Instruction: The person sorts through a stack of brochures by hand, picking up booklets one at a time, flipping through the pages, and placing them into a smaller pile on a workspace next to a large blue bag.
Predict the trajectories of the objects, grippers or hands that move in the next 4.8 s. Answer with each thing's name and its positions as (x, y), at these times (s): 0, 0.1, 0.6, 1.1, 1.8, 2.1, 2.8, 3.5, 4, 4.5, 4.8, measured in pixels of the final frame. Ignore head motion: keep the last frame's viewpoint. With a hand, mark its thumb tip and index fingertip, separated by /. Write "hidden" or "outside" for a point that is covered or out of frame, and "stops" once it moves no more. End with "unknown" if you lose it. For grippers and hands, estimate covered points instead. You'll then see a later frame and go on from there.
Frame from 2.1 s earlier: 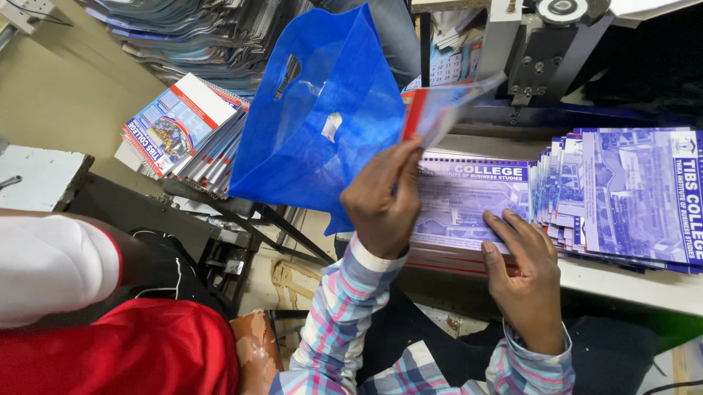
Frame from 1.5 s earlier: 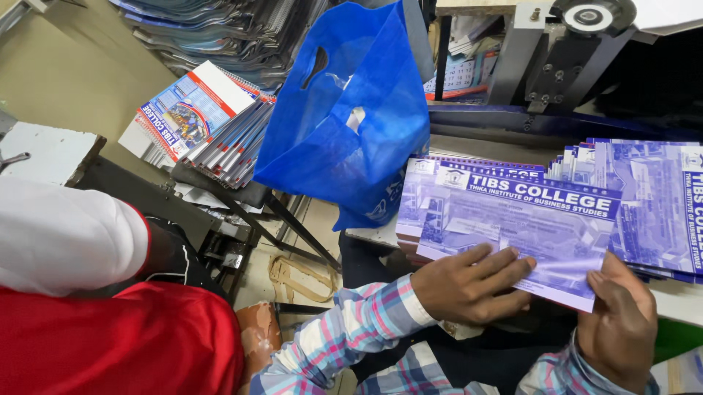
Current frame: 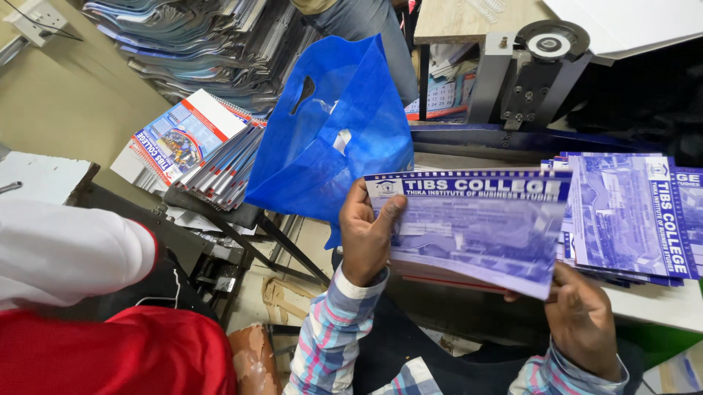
purple TIBS College calendar booklet: (470, 230) (474, 251) (643, 209) (625, 203) stops
left hand: (405, 201)/(394, 182) (419, 210)/(411, 189) (449, 217)/(437, 184) (455, 226)/(448, 199) (378, 232)/(382, 228) (395, 234)/(397, 229) (464, 207)/(465, 197) (471, 211)/(470, 203) (473, 212)/(472, 202) (479, 218)/(474, 204) (487, 221)/(474, 208)
right hand: (558, 287)/(524, 277) (540, 289)/(523, 267) outside/(698, 227) outside/(695, 239) (599, 262)/(585, 241) (612, 270)/(599, 241) (700, 313)/(677, 241) (673, 279)/(645, 223) (590, 252)/(582, 225) (507, 253)/(533, 228) (506, 251)/(533, 222)

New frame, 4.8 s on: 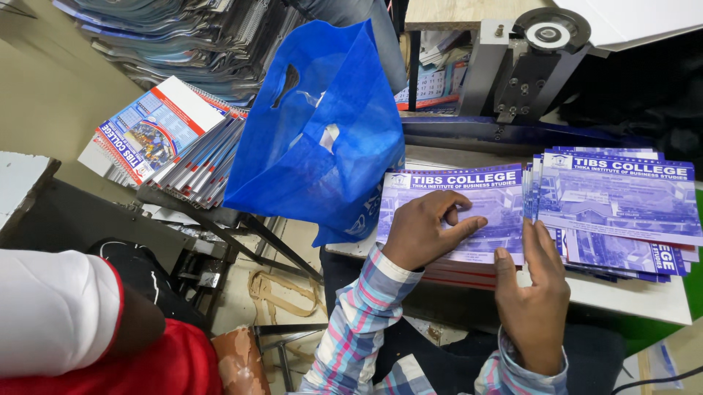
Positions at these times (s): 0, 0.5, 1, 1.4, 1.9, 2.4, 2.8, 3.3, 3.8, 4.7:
purple TIBS College calendar booklet: (451, 214) (438, 217) (447, 214) (449, 215) (441, 217) (442, 215) (455, 213) (481, 259) (480, 239) (636, 212)
left hand: (481, 221)/(467, 206) (472, 214)/(464, 216) (471, 210)/(465, 220) (467, 208)/(453, 221) (471, 215)/(457, 223) (468, 215)/(463, 222) (462, 241)/(469, 223) (482, 291)/(481, 287) (382, 223)/(390, 205) (461, 220)/(448, 192)
right hand: (500, 252)/(527, 221) (450, 263)/(473, 225) (465, 268)/(504, 222) (498, 262)/(521, 221) (455, 273)/(485, 224) (502, 272)/(482, 253) (495, 263)/(485, 252) (566, 293)/(529, 245) (538, 260)/(533, 249) (622, 253)/(643, 233)

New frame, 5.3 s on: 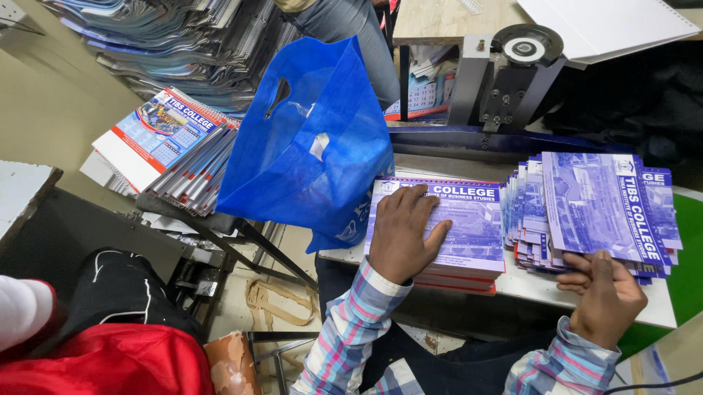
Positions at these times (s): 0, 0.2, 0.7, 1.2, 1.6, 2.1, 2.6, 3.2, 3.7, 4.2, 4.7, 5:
purple TIBS College calendar booklet: (439, 223) (439, 223) (439, 223) (439, 223) (439, 223) (439, 223) (439, 223) (420, 218) (429, 215) (436, 217) (441, 213) (458, 229)
left hand: (448, 223)/(436, 200) (448, 224)/(436, 201) (608, 297)/(589, 246) (555, 217)/(511, 202) (555, 220)/(514, 201) (622, 357)/(624, 346) (466, 212)/(459, 198) (465, 209)/(450, 183) (476, 214)/(452, 183) (473, 218)/(453, 184) (427, 255)/(442, 215) (425, 238)/(445, 221)
right hand: (602, 250)/(585, 257) (639, 263)/(613, 271) (676, 227)/(690, 221) (654, 219)/(641, 221) (649, 211)/(635, 217) (648, 250)/(652, 229) (480, 257)/(509, 229) (472, 266)/(492, 228) (473, 263)/(491, 224) (444, 276)/(463, 247) (467, 272)/(464, 256) (497, 286)/(494, 272)

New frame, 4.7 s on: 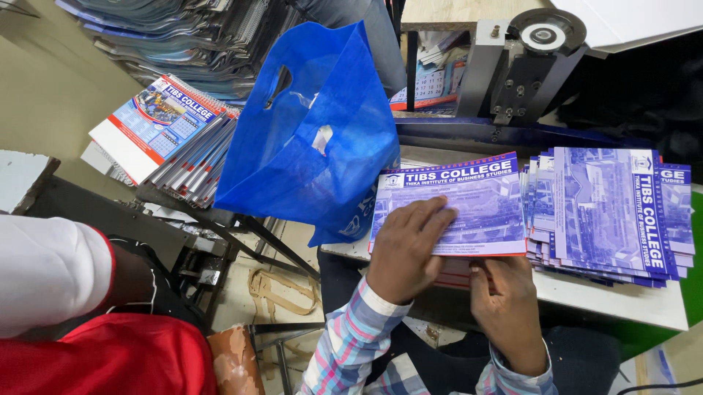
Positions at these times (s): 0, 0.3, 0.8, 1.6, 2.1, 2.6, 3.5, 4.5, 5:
purple TIBS College calendar booklet: (450, 208) (469, 224) (506, 250) (493, 237) (497, 273) (687, 194) (613, 203) stops
left hand: (436, 251)/(453, 211) (435, 235)/(457, 218) (461, 302)/(422, 207) (415, 235)/(419, 221) (419, 257)/(424, 257) (533, 341)/(533, 334) (545, 211)/(522, 201) (555, 199)/(517, 198) (582, 355)/(542, 292)
right hand: (476, 269)/(472, 253) (505, 283)/(502, 268) (556, 283)/(557, 261) (530, 266)/(531, 254) (531, 290)/(524, 275) outside outside/(683, 220) (684, 220)/(649, 220) outside

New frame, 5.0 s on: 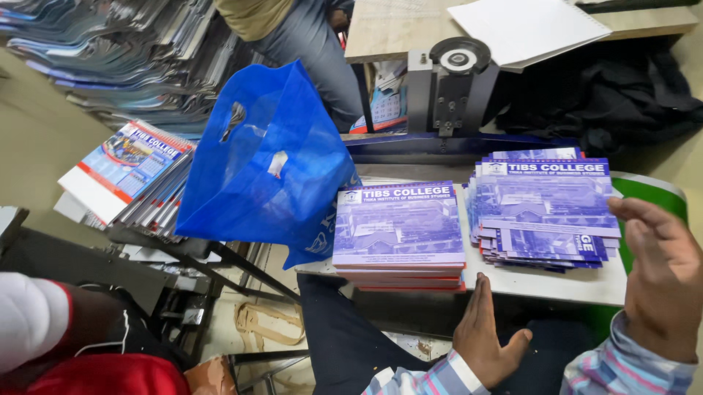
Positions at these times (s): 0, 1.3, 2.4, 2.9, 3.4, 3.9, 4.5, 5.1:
purple TIBS College calendar booklet: (398, 224) (398, 224) (377, 223) (374, 224) (376, 224) (377, 224) (379, 223) (386, 223)
left hand: (526, 329)/(489, 278) (416, 214)/(404, 199) (414, 209)/(393, 187) (410, 211)/(393, 186) (418, 213)/(397, 187) (419, 212)/(399, 187) (406, 211)/(395, 188) (403, 206)/(403, 195)
right hand: (627, 221)/(620, 201) (429, 250)/(455, 221) (422, 252)/(435, 223) (432, 247)/(453, 221) (431, 248)/(449, 219) (416, 256)/(421, 226) (416, 260)/(436, 224) (407, 278)/(413, 273)

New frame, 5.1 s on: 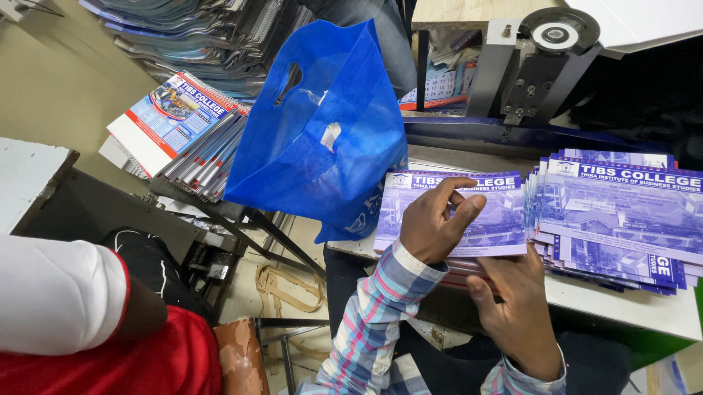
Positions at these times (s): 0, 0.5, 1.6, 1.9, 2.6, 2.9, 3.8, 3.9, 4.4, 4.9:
purple TIBS College calendar booklet: (451, 214) (453, 204) (519, 253) (483, 262) (510, 252) (660, 214) (611, 213) stops
purple TIBS College calendar booklet: hidden (439, 218) (439, 218) (439, 218) (439, 218) (439, 218) (439, 218) (439, 218) (439, 218) (425, 205)
left hand: (481, 200)/(475, 185) (426, 231)/(446, 206) (476, 280)/(496, 259) (417, 237)/(409, 209) (425, 224)/(429, 211) (462, 203)/(455, 170) (475, 218)/(470, 192) (475, 218)/(471, 193) (498, 224)/(480, 196) (485, 205)/(470, 172)
right hand: (471, 279)/(471, 272) (471, 272)/(475, 243) (567, 277)/(553, 257) (544, 277)/(546, 243) (535, 265)/(536, 252) (636, 259)/(657, 238) (660, 278)/(638, 278) (613, 271)/(604, 260) (499, 256)/(523, 230) (485, 262)/(503, 228)

